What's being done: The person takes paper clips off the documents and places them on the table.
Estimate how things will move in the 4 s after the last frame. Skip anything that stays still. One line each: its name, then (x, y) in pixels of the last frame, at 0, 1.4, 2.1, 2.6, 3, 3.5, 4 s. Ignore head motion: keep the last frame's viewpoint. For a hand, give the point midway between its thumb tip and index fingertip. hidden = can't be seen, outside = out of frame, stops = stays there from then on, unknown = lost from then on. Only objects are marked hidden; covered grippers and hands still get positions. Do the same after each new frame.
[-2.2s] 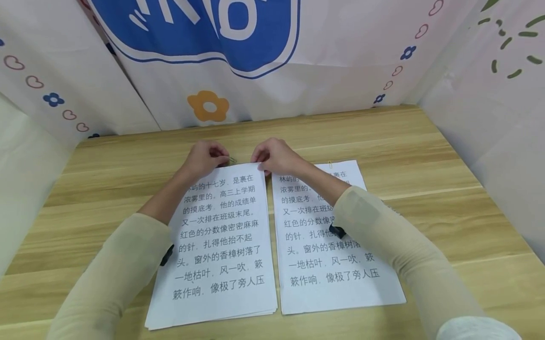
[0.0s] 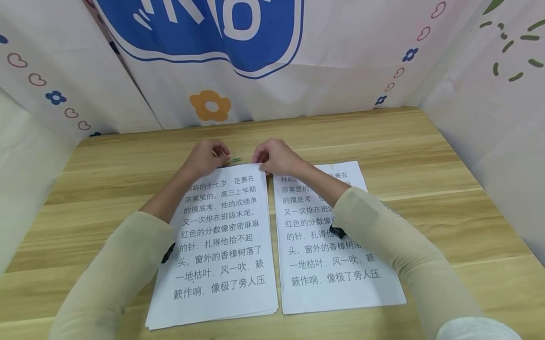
left hand: (222, 157) (229, 165) (253, 167) (266, 165) (272, 167) stops
right hand: (250, 167) (254, 164) (280, 162) (294, 158) (304, 156) (315, 156) (324, 155)

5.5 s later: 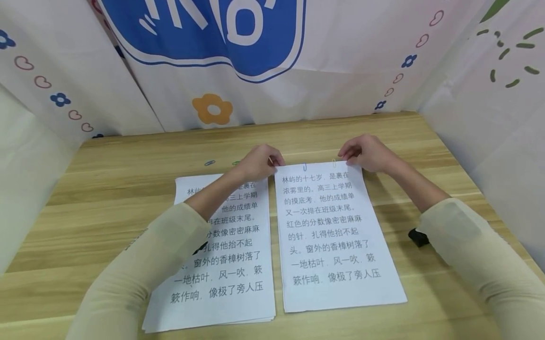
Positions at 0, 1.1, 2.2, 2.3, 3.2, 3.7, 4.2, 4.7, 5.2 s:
right hand: (337, 160) (332, 158) (299, 161) stops

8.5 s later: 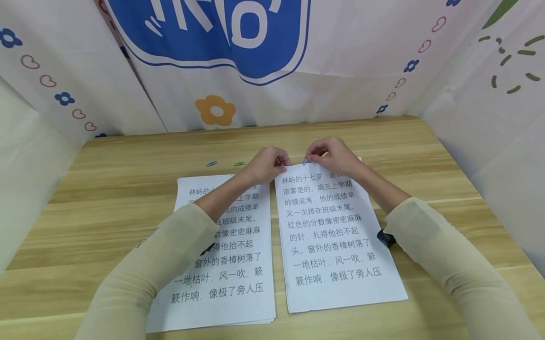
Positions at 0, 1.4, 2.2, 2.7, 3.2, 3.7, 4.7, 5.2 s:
right hand: (300, 158) (300, 152) (295, 151) (297, 152) (296, 154) (296, 154) (308, 152) (319, 154)

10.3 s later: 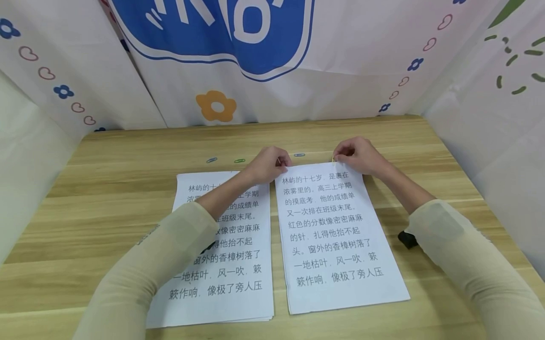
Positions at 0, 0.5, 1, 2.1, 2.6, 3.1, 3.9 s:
yellow paper clip: (333, 161) (333, 159) (332, 158) (327, 156) (321, 154) stops
right hand: (328, 159) (328, 157) (327, 155) (321, 151) (316, 150) (318, 153) (321, 151)

